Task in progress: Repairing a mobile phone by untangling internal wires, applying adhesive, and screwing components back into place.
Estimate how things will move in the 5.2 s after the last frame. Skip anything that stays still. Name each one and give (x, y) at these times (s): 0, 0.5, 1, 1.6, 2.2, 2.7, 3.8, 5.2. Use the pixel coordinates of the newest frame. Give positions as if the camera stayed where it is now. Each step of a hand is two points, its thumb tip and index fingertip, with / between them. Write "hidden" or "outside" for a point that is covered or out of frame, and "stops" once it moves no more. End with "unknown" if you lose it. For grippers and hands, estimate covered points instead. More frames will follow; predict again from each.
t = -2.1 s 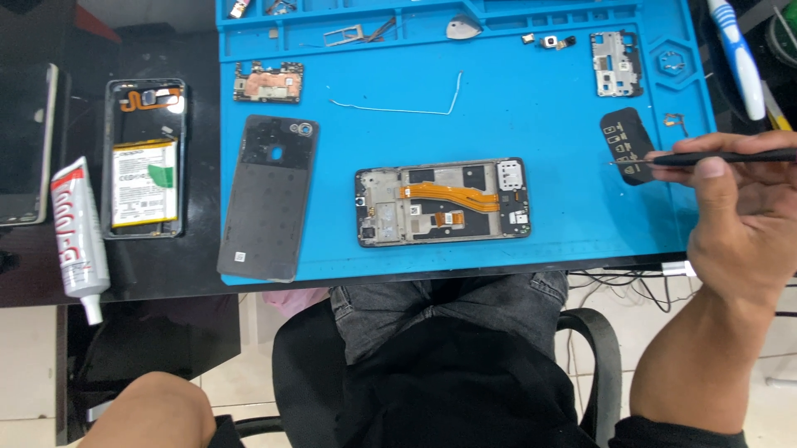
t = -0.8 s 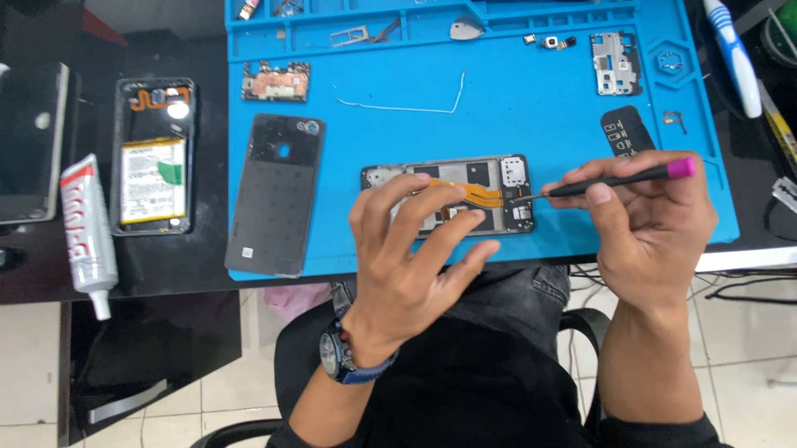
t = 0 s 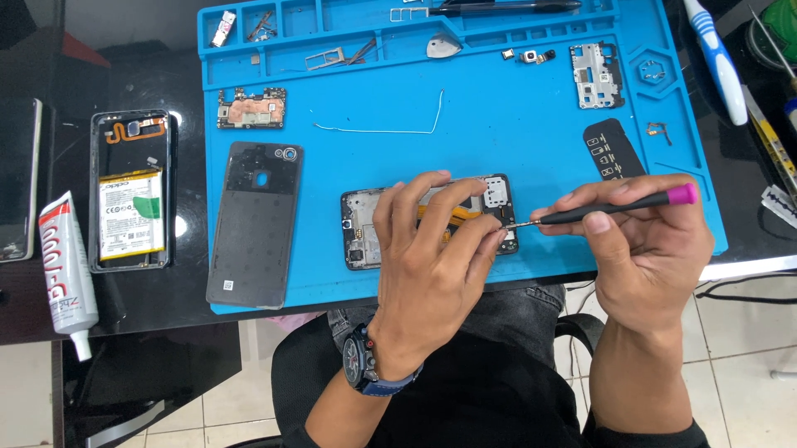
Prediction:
black precision screwdriver with magenta cap: (603, 210) (597, 216) (598, 212) (585, 214) (520, 197) (523, 193) (518, 207) (527, 204)
left hand: (501, 229)/(491, 230) (503, 229)/(489, 231) (512, 256)/(484, 227) (506, 256)/(479, 232) stops
right hand: (592, 213)/(618, 198) (588, 218)/(611, 205) (581, 211)/(679, 186) (559, 223)/(635, 198) (509, 226)/(536, 156) (493, 216)/(551, 168) (502, 228)/(530, 196) (485, 227)/(548, 179)

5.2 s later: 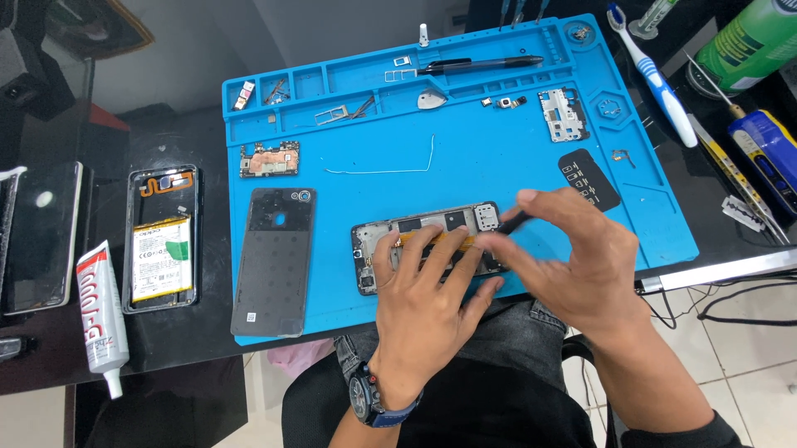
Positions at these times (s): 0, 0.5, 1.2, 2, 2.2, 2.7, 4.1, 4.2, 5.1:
black precision screwdriver with magenta cap: (511, 223) (511, 220) (729, 183) (552, 217) (548, 218) (563, 231) (524, 214) (522, 214) (492, 212)
left hand: (498, 275)/(478, 246) (500, 279)/(477, 250) (502, 276)/(480, 255) (489, 265)/(477, 251) (488, 262)/(481, 255) (486, 260)/(475, 265) (512, 276)/(471, 240) stops
right hand: (479, 246)/(525, 200) (489, 243)/(526, 193) (690, 184)/outside (532, 232)/(610, 162) (524, 235)/(605, 166) (529, 249)/(628, 193) (505, 234)/(563, 193) (502, 234)/(559, 194) (492, 233)/(497, 183)

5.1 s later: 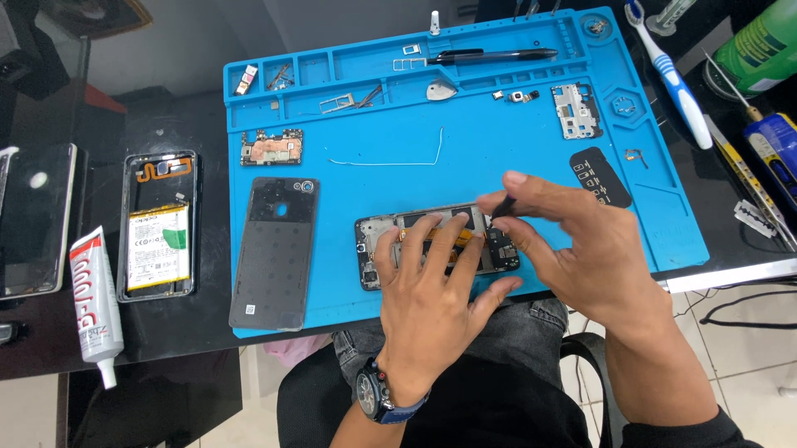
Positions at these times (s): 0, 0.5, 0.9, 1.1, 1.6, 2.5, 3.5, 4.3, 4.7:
black precision screwdriver with magenta cap: (503, 209) (511, 204) (505, 204) (504, 204) (502, 207) (543, 196) (567, 218) (572, 224) (576, 226)
left hand: (520, 279)/(480, 235) (521, 280)/(481, 236) (520, 281)/(483, 226) (520, 281)/(483, 227) (521, 281)/(478, 225) (521, 282)/(482, 227) (488, 256)/(481, 243) (482, 249)/(481, 251) (484, 252)/(482, 252)
right hand: (502, 230)/(510, 179) (499, 224)/(524, 177) (495, 226)/(527, 175) (504, 223)/(516, 180) (489, 226)/(510, 183) (518, 207)/(590, 171) (547, 209)/(638, 194) (553, 215)/(647, 203) (560, 218)/(651, 204)

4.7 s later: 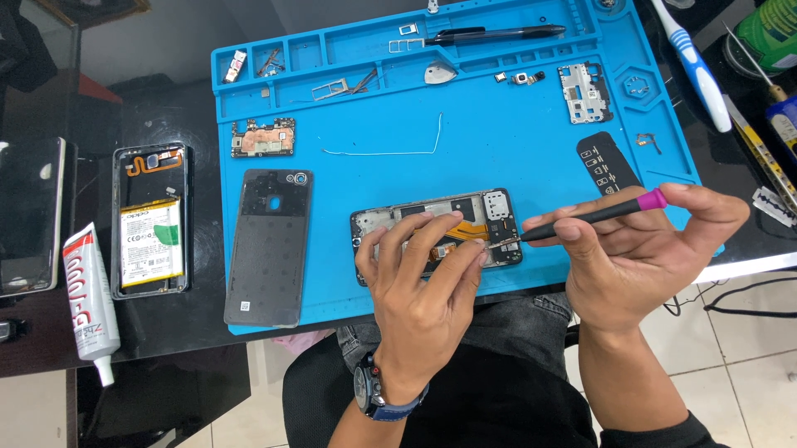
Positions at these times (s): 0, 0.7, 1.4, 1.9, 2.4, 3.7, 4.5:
black precision screwdriver with magenta cap: (580, 221) (585, 234) (580, 235) (580, 236) (573, 226) (508, 203) (501, 218)
left hand: (482, 249)/(480, 249) (482, 250)/(480, 248) (482, 252)/(480, 252) (480, 251)/(479, 253) (500, 257)/(475, 229) (519, 271)/(478, 229) (517, 274)/(483, 229)
right hand: (563, 213)/(662, 199) (557, 238)/(663, 223) (551, 241)/(653, 221) (558, 240)/(662, 225) (549, 228)/(651, 217) (488, 223)/(517, 191) (481, 238)/(505, 210)

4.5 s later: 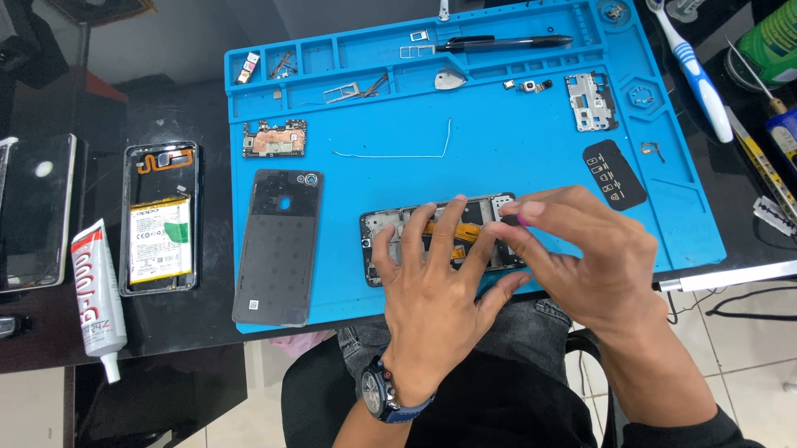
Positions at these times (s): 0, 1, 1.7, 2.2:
black precision screwdriver with magenta cap: (512, 219) (516, 209) (524, 204) (519, 197)
right hand: (492, 239)/(517, 212) (498, 234)/(538, 182) (509, 228)/(537, 182) (506, 220)/(531, 168)

